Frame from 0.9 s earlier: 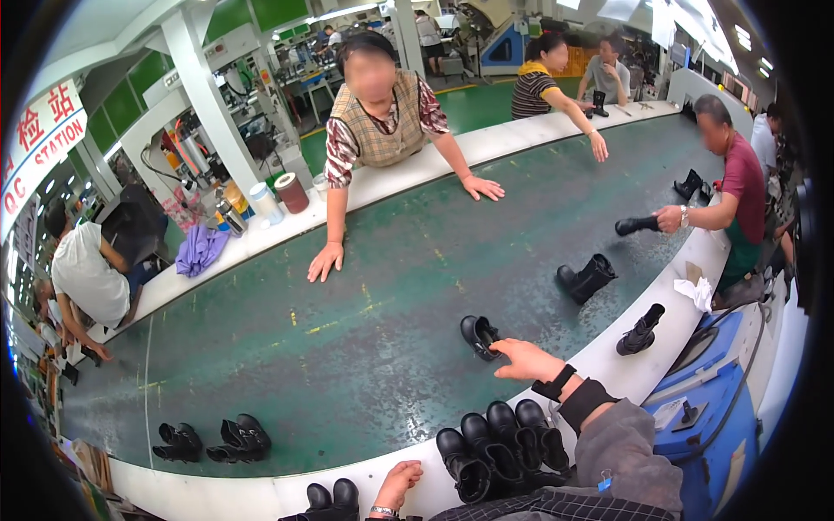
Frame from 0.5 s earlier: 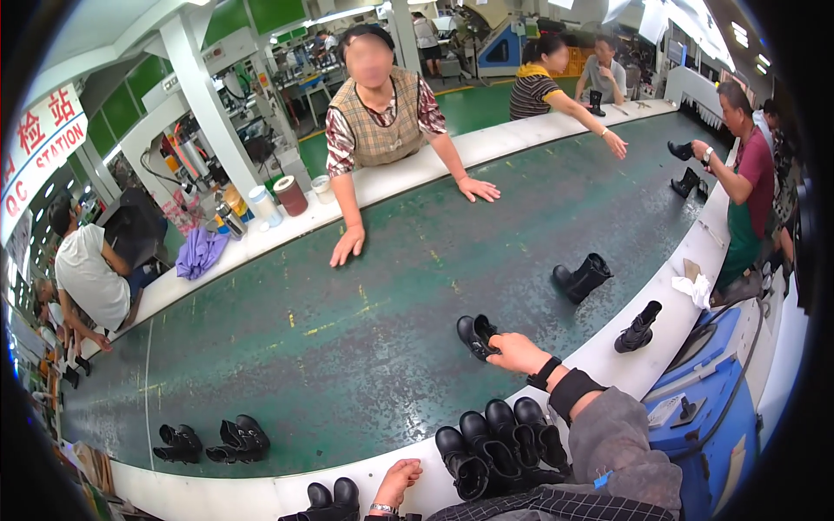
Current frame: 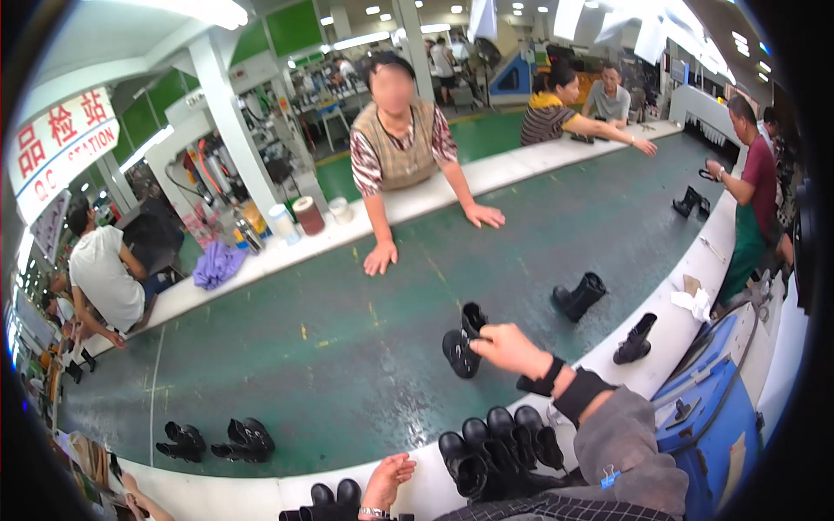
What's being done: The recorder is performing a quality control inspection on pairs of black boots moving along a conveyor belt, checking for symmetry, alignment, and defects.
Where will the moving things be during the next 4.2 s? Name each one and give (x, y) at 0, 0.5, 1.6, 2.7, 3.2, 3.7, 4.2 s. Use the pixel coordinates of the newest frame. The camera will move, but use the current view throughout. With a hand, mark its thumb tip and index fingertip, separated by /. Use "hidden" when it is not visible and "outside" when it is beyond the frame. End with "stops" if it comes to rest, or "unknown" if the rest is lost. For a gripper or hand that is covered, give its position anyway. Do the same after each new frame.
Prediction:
black buckled boot: (464, 343) (402, 450) (381, 487) (357, 493) (346, 489) (358, 520) (348, 515)
black buckled boot: (463, 465) (463, 465) (473, 465) (468, 457) (435, 456) (429, 490) (472, 476)
left hand: (399, 461)/(406, 459) (361, 446)/(388, 436) (348, 471)/(389, 467) (357, 477)/(385, 475) (353, 475)/(375, 465) (302, 405)/(339, 395) (353, 472)/(390, 477)
right hand: (471, 347)/(480, 345) (415, 486)/(411, 469) (478, 505)/(490, 486) (450, 483)/(457, 469) (424, 483)/(421, 471) (422, 468)/(406, 453) (442, 458)/(408, 473)

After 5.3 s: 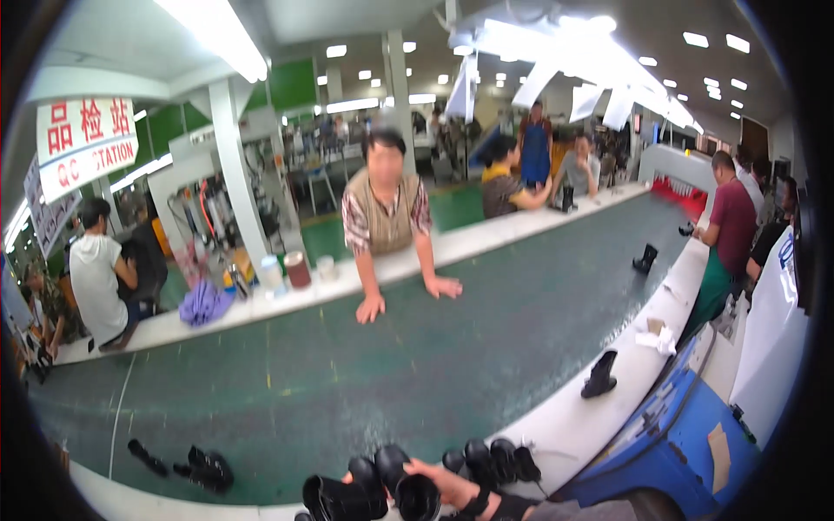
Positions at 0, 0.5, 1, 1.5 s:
black buckled boot: (349, 495) (341, 465) (344, 449) (342, 449)
black buckled boot: (408, 485) (398, 448) (398, 427) (401, 428)
left hand: (329, 484)/(358, 486) (324, 464)/(342, 461) (327, 472)/(339, 463) (328, 475)/(339, 468)
right hand: (406, 467)/(388, 469) (424, 441)/(402, 445) (432, 435)/(410, 436) (427, 443)/(408, 445)

